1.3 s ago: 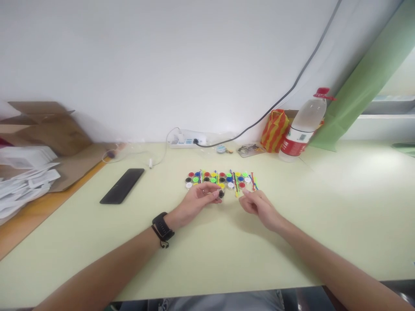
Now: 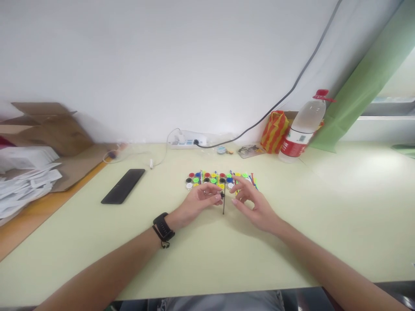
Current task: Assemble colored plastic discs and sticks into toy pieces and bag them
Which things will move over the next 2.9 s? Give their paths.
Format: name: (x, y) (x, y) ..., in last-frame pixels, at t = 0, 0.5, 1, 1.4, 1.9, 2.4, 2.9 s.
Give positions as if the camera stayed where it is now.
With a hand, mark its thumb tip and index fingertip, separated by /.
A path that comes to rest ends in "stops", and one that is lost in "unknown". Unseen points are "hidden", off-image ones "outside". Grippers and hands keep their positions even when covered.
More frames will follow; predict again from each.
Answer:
right hand: (235, 203)/(230, 183) (234, 199)/(239, 202) (231, 205)/(230, 204) (237, 204)/(234, 196) (236, 200)/(241, 211) (238, 194)/(238, 199) (237, 196)/(234, 198)

